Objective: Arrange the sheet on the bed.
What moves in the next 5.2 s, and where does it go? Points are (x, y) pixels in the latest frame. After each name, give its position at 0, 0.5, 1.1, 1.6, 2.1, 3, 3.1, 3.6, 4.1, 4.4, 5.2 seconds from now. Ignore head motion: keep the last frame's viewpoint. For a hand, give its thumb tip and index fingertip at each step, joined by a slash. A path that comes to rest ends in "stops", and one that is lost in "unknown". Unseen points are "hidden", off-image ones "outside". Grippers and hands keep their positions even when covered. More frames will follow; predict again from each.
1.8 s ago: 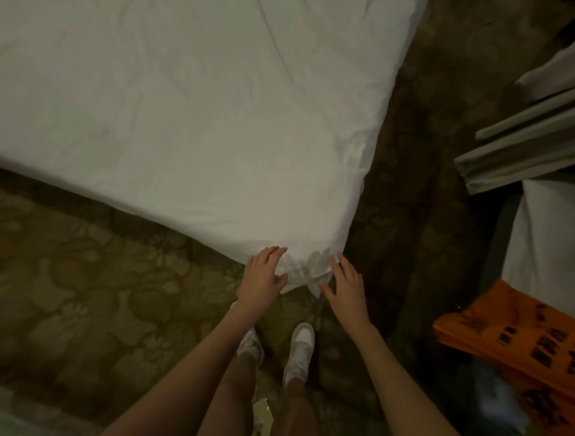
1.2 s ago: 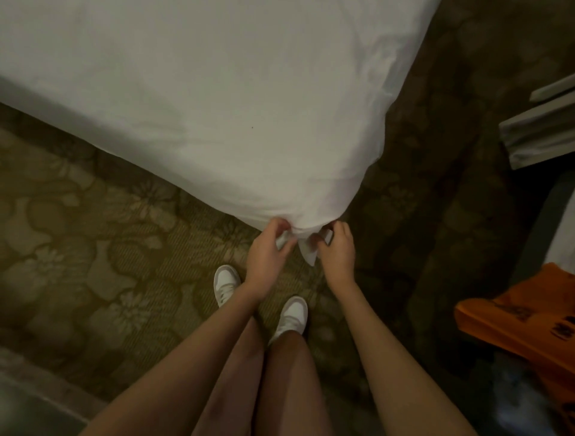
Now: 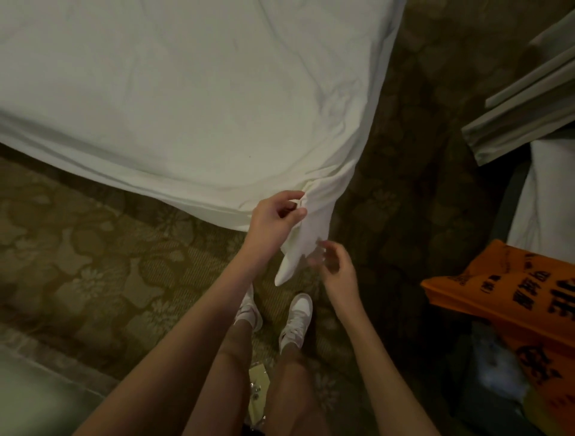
white bed sheet: (225, 103) (205, 103) (154, 8) (142, 6) (126, 13) outside outside outside outside outside outside
left hand: (306, 208)/(306, 195) (294, 204)/(293, 189) (309, 174)/(304, 167) (247, 129)/(258, 132) (245, 121)/(258, 122) (230, 131)/(243, 136) (216, 126)/(232, 136) (203, 155)/(209, 148) (305, 192)/(317, 185) (294, 125)/(301, 115) (211, 95)/(211, 66)
right hand: (309, 258)/(317, 242) (311, 253)/(334, 237) (301, 153)/(313, 130) (272, 193)/(273, 178) (254, 190)/(259, 183) (274, 160)/(257, 123) (266, 147)/(264, 133) (325, 170)/(327, 202) (285, 77)/(271, 89) (292, 185)/(302, 128) (263, 104)/(275, 66)

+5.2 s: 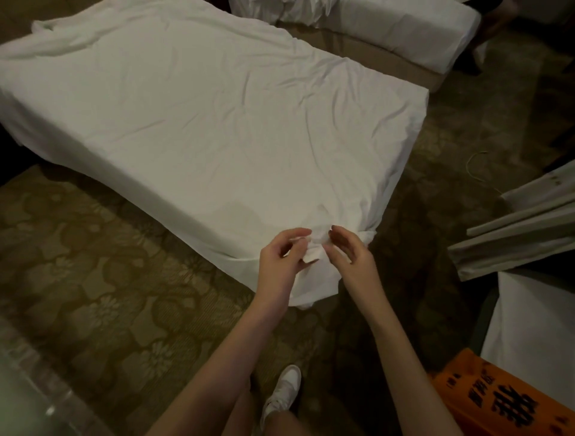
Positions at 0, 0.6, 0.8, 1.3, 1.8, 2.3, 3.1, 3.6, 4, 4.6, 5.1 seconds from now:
white bed sheet: (225, 135) (203, 117) (198, 107) (177, 89) (127, 64) (92, 55) outside outside outside outside (9, 54)
left hand: (306, 238)/(309, 228) (268, 199)/(269, 193) (239, 167)/(243, 167) (164, 121)/(171, 123) (54, 78)/(63, 82) (4, 50)/(10, 53) outside outside outside outside outside
right hand: (323, 242)/(329, 224) (299, 208)/(300, 205) (288, 187)/(288, 194) (267, 156)/(268, 160) (194, 87)/(188, 83) (113, 17)/(114, 20) outside outside outside outside outside

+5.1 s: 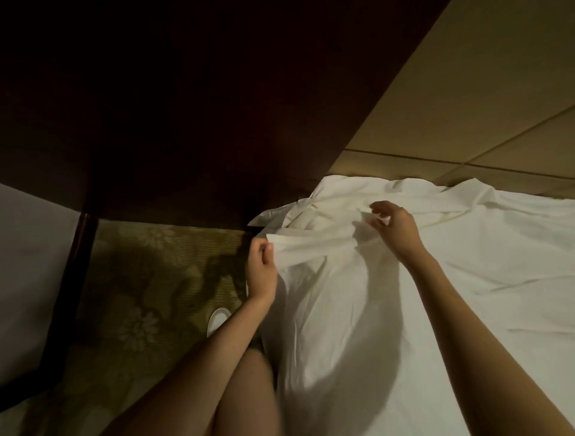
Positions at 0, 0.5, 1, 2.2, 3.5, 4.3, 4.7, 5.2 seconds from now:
white bed sheet: (395, 310) (383, 295) (448, 327) (538, 342) (572, 393) outside outside outside
left hand: (269, 243)/(272, 248) (240, 251)/(244, 252) (274, 251)/(280, 260) (339, 237)/(341, 246) (372, 288)/(378, 291) (436, 334)/(440, 343) (457, 368)/(458, 376) (425, 270)/(426, 286)
right hand: (370, 218)/(370, 210) (331, 215)/(328, 213) (397, 229)/(400, 236) (347, 256)/(348, 248) (450, 250)/(444, 267) (392, 278)/(378, 275) (380, 312)/(379, 314) (471, 188)/(460, 173)

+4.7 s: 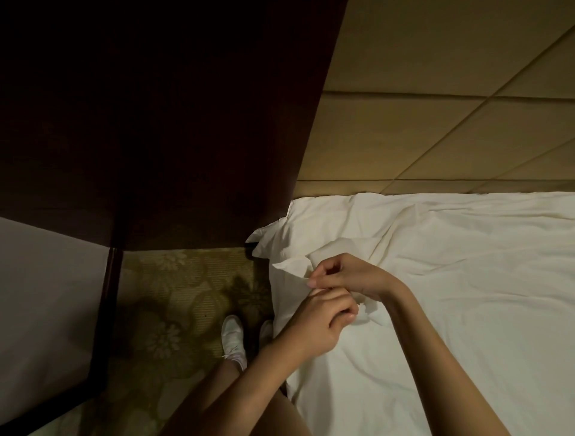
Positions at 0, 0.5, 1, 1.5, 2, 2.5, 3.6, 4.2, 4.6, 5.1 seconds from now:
white bed sheet: (436, 315) (440, 310) (427, 303) (432, 310) (430, 325) (406, 315) (336, 328) (336, 343) (339, 295) (342, 289)
left hand: (349, 309)/(350, 313) (313, 257)/(316, 265) (310, 252)/(312, 254) (274, 221)/(281, 223) (268, 243)/(274, 244) (214, 223)/(221, 227) (137, 211)/(141, 208) (142, 211)/(145, 207) (126, 178)/(131, 175) (114, 204)/(119, 198)
right hand: (306, 283)/(309, 286) (353, 209)/(339, 204) (347, 179)/(334, 173) (312, 233)/(299, 239) (313, 232)/(313, 233) (291, 261)/(282, 256) (272, 277)/(286, 297) (300, 305)/(314, 317) (362, 192)/(359, 182) (321, 216)/(329, 204)

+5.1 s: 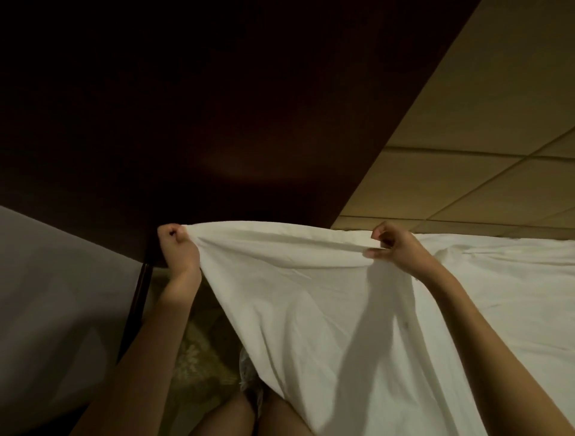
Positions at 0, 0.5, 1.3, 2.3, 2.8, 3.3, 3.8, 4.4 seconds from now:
white bed sheet: (386, 328) (380, 322) (364, 316) (469, 384) (502, 376) (520, 341) (514, 304) (467, 309)
left hand: (181, 232)/(187, 227) (217, 253)/(218, 247) (259, 264)/(263, 255) (399, 335)/(408, 335) (456, 327)/(451, 327) (487, 267)/(482, 272) (468, 228)/(467, 232) (436, 241)/(438, 235)
right hand: (362, 254)/(370, 244) (354, 238)/(353, 241) (341, 248)/(338, 247) (415, 378)/(422, 366) (472, 356)/(470, 354) (554, 317)/(546, 312) (538, 238)/(533, 237) (501, 251)/(504, 245)

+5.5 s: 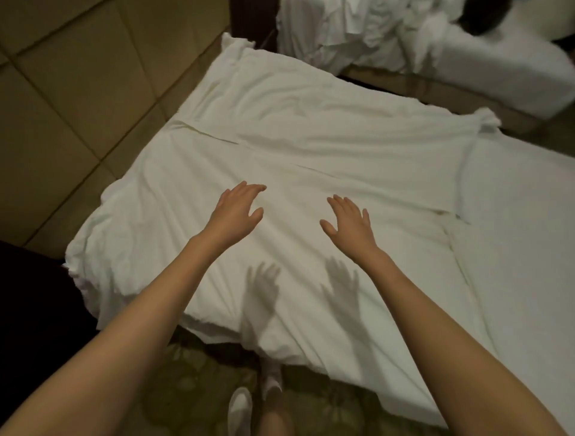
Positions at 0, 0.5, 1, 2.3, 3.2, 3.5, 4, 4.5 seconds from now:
left hand: (260, 206)/(264, 184) (524, 308)/(520, 277) outside outside outside outside outside (546, 51)/(535, 54)
right hand: (324, 219)/(330, 196) (568, 334)/(571, 306) outside outside outside outside outside (552, 24)/(536, 18)

